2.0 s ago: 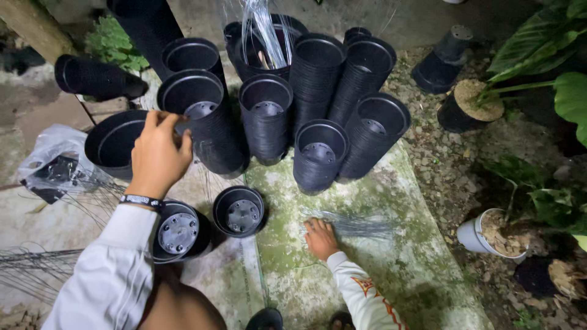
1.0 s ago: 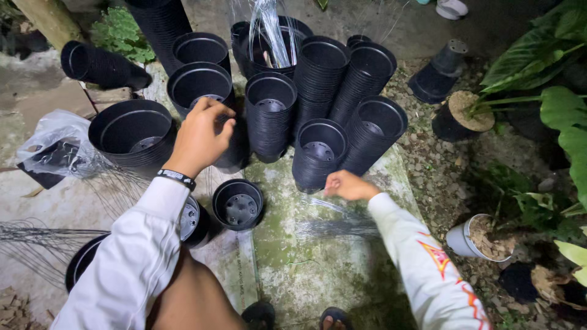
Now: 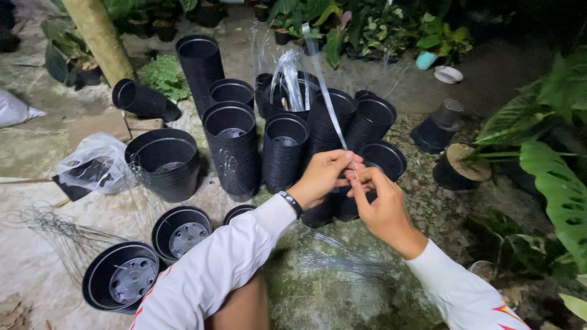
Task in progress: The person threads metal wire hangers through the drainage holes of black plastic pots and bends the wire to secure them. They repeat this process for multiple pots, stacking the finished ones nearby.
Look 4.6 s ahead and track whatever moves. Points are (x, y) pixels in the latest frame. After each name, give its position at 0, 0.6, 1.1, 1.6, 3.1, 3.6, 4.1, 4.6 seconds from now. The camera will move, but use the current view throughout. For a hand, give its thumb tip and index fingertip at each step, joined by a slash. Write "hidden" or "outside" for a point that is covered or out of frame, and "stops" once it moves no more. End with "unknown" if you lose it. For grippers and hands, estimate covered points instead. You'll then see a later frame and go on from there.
silver wire hanger: (330, 108) (318, 134) (317, 121) (319, 107) (329, 127) (313, 125) (308, 121) (310, 138)
left hand: (349, 154)/(359, 161) (334, 145)/(342, 150) (333, 149)/(338, 152) (334, 151)/(336, 152) (340, 144)/(344, 147) (325, 136)/(325, 141) (319, 132)/(318, 137) (308, 127)/(310, 133)
right hand: (353, 180)/(354, 176) (350, 177)/(353, 159) (337, 184)/(338, 172) (341, 182)/(334, 169) (348, 163)/(350, 154) (324, 174)/(331, 158) (323, 181)/(331, 164) (325, 193)/(328, 179)

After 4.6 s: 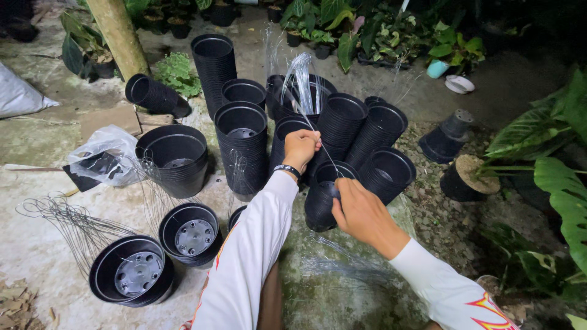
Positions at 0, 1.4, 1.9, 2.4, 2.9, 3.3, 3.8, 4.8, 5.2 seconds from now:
silver wire hanger: (321, 144) (338, 172) (345, 154) (390, 196) (378, 207) (375, 208) (373, 208) (370, 197) (369, 194)
left hand: (318, 132)/(320, 138) (299, 123)/(302, 125) (313, 105)/(314, 107) (381, 197)/(378, 195) (375, 211)/(372, 210) (371, 210)/(369, 209) (370, 208)/(368, 206) (367, 199)/(366, 196) (364, 190)/(363, 191)
right hand: (336, 200)/(339, 186) (379, 231)/(384, 222) (422, 219)/(412, 208) (395, 210)/(402, 189) (379, 215)/(382, 212) (378, 214)/(380, 211) (377, 212)/(379, 211) (371, 200)/(375, 206) (373, 198)/(377, 203)

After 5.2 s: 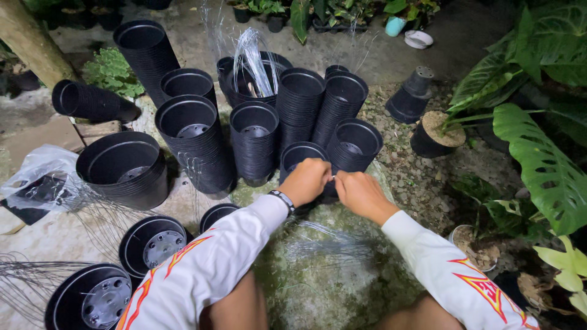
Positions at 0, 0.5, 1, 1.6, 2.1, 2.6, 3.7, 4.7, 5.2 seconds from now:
silver wire hanger: (333, 177) (335, 189) (334, 180) (328, 181) (333, 189) (336, 188) (341, 185) stops
left hand: (327, 174)/(326, 175) (314, 172)/(304, 184) (304, 190)/(305, 190) (310, 179)/(311, 174) (327, 185)/(325, 183) (336, 187)/(343, 151) (339, 183)/(353, 169) (339, 179)/(342, 168) (337, 180)/(343, 168)
right hand: (337, 181)/(343, 184) (353, 179)/(361, 183) (391, 170)/(393, 175) (381, 220)/(384, 218) (335, 197)/(340, 190) (339, 192)/(342, 189) (347, 189)/(342, 191) stops

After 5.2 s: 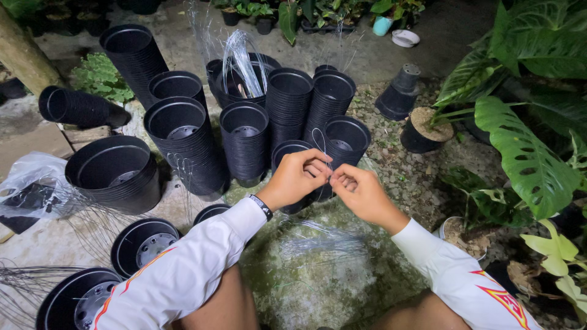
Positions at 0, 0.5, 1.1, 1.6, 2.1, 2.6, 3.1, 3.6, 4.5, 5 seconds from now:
silver wire hanger: (328, 179) (326, 184) (319, 188) (319, 176) (313, 164) (312, 163) (323, 133) (338, 132) (330, 128) (326, 136)
left hand: (324, 174)/(330, 162) (326, 174)/(331, 164) (322, 173)/(325, 166) (315, 162)/(317, 156) (301, 143)/(302, 141) (299, 140)/(300, 138) (317, 173)/(319, 163) (324, 181)/(326, 178) (326, 179)/(327, 177) (317, 180)/(318, 180)
right hand: (332, 183)/(333, 182) (332, 184)/(331, 187) (330, 188)/(329, 191) (332, 194)/(329, 197) (327, 221)/(328, 224) (330, 227)/(330, 228) (327, 205)/(323, 208) (330, 198)/(324, 199) (331, 188)/(328, 188) (338, 190)/(336, 187)

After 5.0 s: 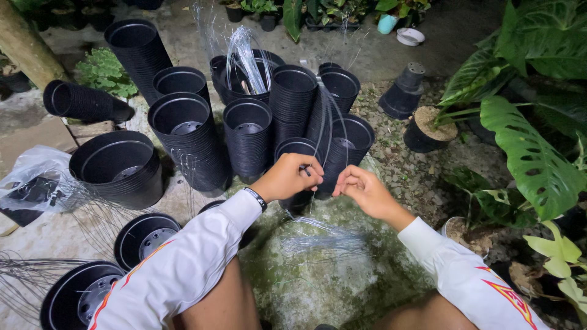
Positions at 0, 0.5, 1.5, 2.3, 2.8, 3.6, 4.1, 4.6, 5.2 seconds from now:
silver wire hanger: (330, 133) (353, 161) (322, 166) (324, 170) (306, 163) (338, 184) (293, 171) (319, 117) (300, 97)
left hand: (320, 177)/(321, 176) (328, 206)/(327, 196) (313, 151)/(315, 150) (320, 156)/(321, 154) (289, 140)/(293, 141) (338, 192)/(337, 194) (336, 192)/(334, 191) (337, 163)/(337, 162) (320, 135)/(326, 134)
right hand: (341, 187)/(340, 184) (347, 169)/(341, 176) (337, 184)/(333, 193) (333, 190)/(325, 190) (347, 207)/(338, 210) (347, 173)/(345, 181) (354, 182)/(361, 197) (373, 159)/(371, 173) (343, 152)/(344, 164)

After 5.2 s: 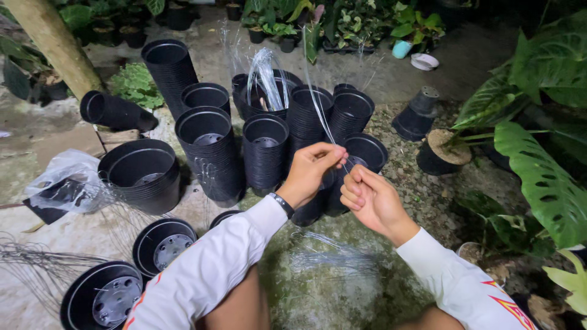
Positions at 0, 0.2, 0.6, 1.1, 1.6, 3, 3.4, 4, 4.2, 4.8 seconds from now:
silver wire hanger: (321, 115) (313, 98) (295, 115) (302, 120) (295, 125) (326, 153) (335, 158) (348, 169) (352, 182) (352, 188)
left hand: (339, 151)/(344, 150) (329, 137)/(334, 137) (304, 122)/(306, 125) (321, 144)/(327, 146) (313, 137)/(318, 144) (295, 127)/(301, 135) (289, 125)/(294, 132) (290, 150)/(289, 172) (312, 184)/(298, 194) (345, 197)/(346, 195)
right hand: (361, 168)/(361, 180) (359, 162)/(358, 174) (345, 167)/(344, 175) (340, 171)/(339, 183) (337, 176)/(339, 179) (395, 205)/(397, 206) (402, 208)/(403, 208) (408, 195)/(405, 199) (402, 185)/(398, 190) (368, 175)/(373, 166)

